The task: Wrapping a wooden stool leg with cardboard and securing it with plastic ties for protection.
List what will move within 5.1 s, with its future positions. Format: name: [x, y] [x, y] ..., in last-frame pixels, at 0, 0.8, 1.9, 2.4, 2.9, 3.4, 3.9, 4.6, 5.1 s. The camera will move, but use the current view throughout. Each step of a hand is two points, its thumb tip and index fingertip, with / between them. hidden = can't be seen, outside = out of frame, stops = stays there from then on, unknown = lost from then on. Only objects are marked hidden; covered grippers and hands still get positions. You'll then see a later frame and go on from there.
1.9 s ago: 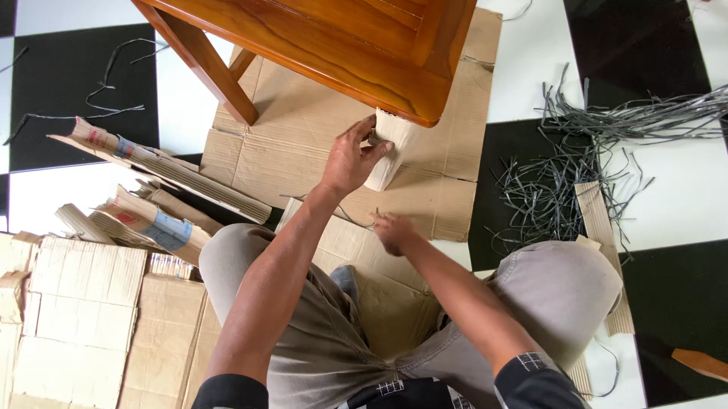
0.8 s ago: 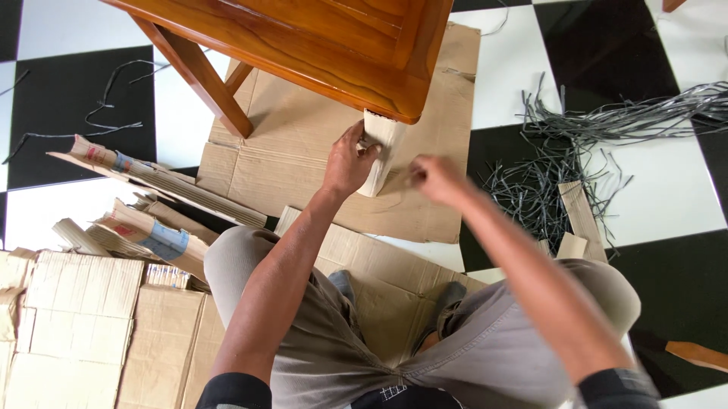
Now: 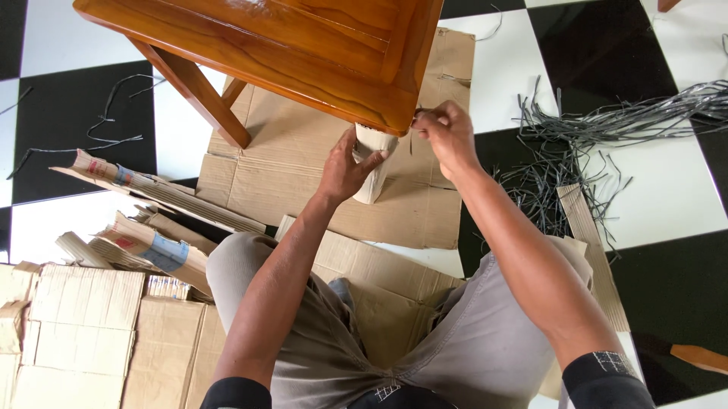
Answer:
dark plastic tie: [414, 123] [398, 145] [398, 129] [382, 146] [382, 142] [378, 148] [374, 143] stops
left hand: [390, 154]/[370, 130] [383, 167]/[388, 140] [380, 152]/[347, 139] [382, 153]/[361, 152] [374, 144]/[360, 152] [374, 144]/[371, 159] [379, 151]/[385, 156] [377, 161]/[379, 169] [383, 162]/[380, 169]
right hand: [419, 120]/[428, 117] [407, 148]/[410, 147] [419, 142]/[415, 139] [398, 154]/[387, 146] [399, 151]/[390, 147] [386, 169]/[380, 162] [376, 180]/[376, 184] [375, 149]/[374, 148] [372, 147]/[371, 146]

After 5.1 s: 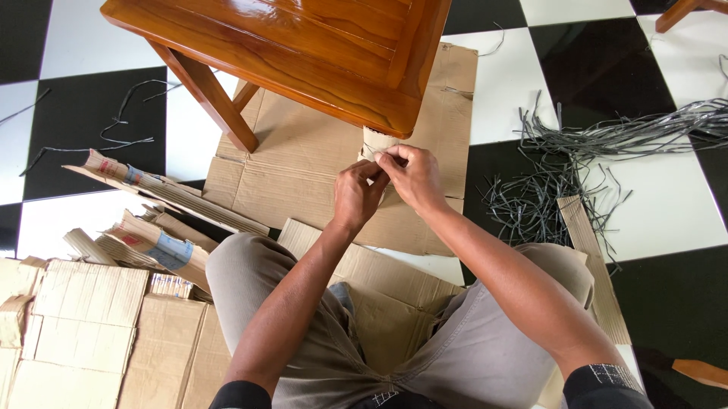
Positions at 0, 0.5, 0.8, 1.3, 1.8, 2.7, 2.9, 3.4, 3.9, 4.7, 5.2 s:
left hand: [389, 173]/[386, 181] [394, 179]/[390, 182] [389, 172]/[388, 173] [388, 168]/[392, 167] [393, 166]/[393, 168] [392, 164]/[389, 171] [392, 165]/[390, 171] [384, 168]/[381, 170] [381, 166]/[384, 160] [380, 165]/[383, 160] [391, 174]/[386, 166]
right hand: [379, 159]/[378, 158] [381, 160]/[380, 160] [386, 160]/[386, 158] [395, 171]/[391, 167] [416, 175]/[409, 172] [403, 176]/[399, 157] [405, 172]/[397, 161] [393, 168]/[391, 166] [397, 163]/[397, 160] [393, 165]/[391, 164] [399, 168]/[395, 165]

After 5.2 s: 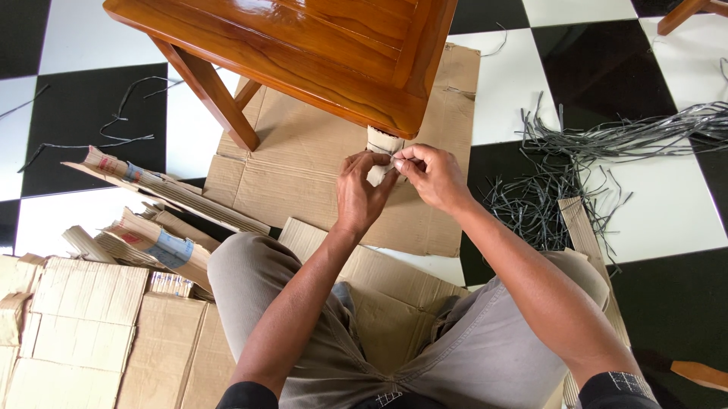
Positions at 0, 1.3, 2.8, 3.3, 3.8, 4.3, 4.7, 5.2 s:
left hand: [394, 173]/[389, 165] [374, 165]/[374, 161] [370, 165]/[382, 161] [395, 174]/[393, 168] [396, 179]/[396, 171] [394, 179]/[397, 171] [390, 181]/[396, 171] [389, 172]/[390, 169]
right hand: [402, 167]/[398, 164] [413, 151]/[412, 152] [415, 148]/[405, 148] [407, 176]/[405, 173] [415, 164]/[413, 160] [398, 160]/[397, 160] [401, 159]/[401, 157] [402, 160]/[402, 156]

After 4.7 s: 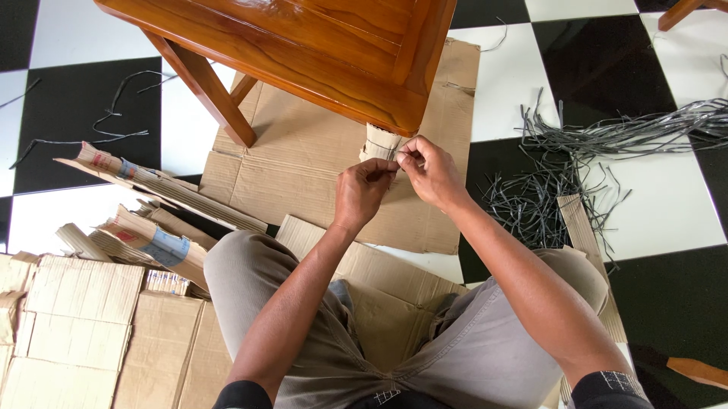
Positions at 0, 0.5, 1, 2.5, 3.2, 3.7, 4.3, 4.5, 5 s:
left hand: [390, 180]/[396, 170] [389, 170]/[390, 168] [388, 174]/[388, 170] [388, 152]/[391, 158] [386, 153]/[390, 160] [385, 155]/[390, 161] [385, 153]/[390, 161] [381, 155]/[387, 158] [390, 159]/[393, 161]

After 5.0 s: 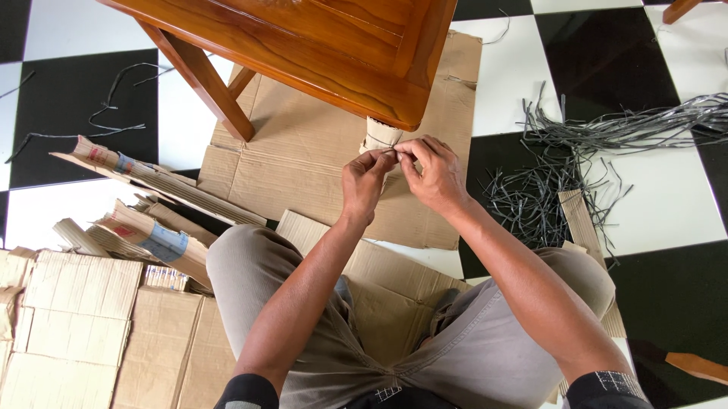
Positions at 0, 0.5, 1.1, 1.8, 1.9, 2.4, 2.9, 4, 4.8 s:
dark plastic tie: [390, 147] [393, 145] [389, 144] [390, 148] [390, 148] [390, 147] [391, 146] [390, 145] [393, 130]
left hand: [392, 156]/[395, 158] [391, 157]/[396, 158] [390, 155]/[394, 159] [390, 162]/[391, 157] [388, 163]/[390, 157] [386, 158]/[388, 155] [383, 156]/[384, 153] [378, 154]/[377, 153] [401, 190]/[398, 187]
right hand: [400, 154]/[396, 150] [402, 152]/[398, 148] [401, 154]/[394, 150] [400, 158]/[395, 154] [402, 158]/[396, 154] [399, 157]/[396, 152] [411, 149]/[407, 143] [415, 156]/[416, 154] [427, 186]/[431, 189]

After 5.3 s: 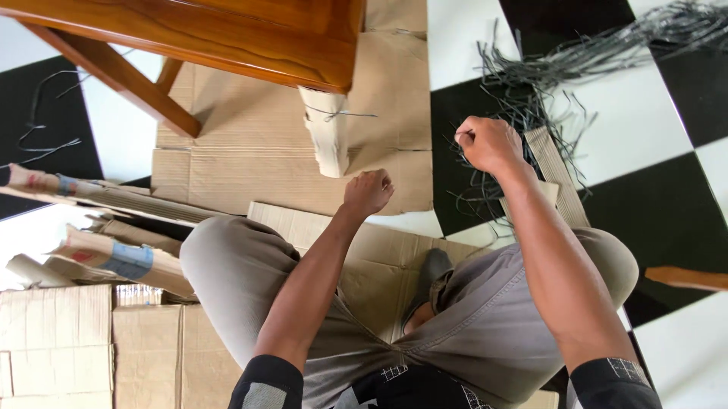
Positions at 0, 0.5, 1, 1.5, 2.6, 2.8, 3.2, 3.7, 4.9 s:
dark plastic tie: hidden hidden [471, 193] [406, 180] [362, 158] [350, 159] [344, 175] [338, 165] [364, 120]
left hand: [389, 189]/[386, 187] [391, 209]/[389, 205] [390, 209]/[388, 207] [396, 189]/[390, 166] [333, 148]/[342, 152] [320, 151]/[328, 152] [331, 155]/[335, 161] [324, 157]/[328, 160] [316, 137]/[319, 121]
right hand: [468, 139]/[464, 139] [451, 187]/[453, 185] [451, 204]/[451, 193] [403, 180]/[396, 173] [386, 163]/[384, 168] [380, 163]/[379, 167] [356, 186]/[359, 162] [358, 176]/[359, 178] [354, 124]/[354, 125]

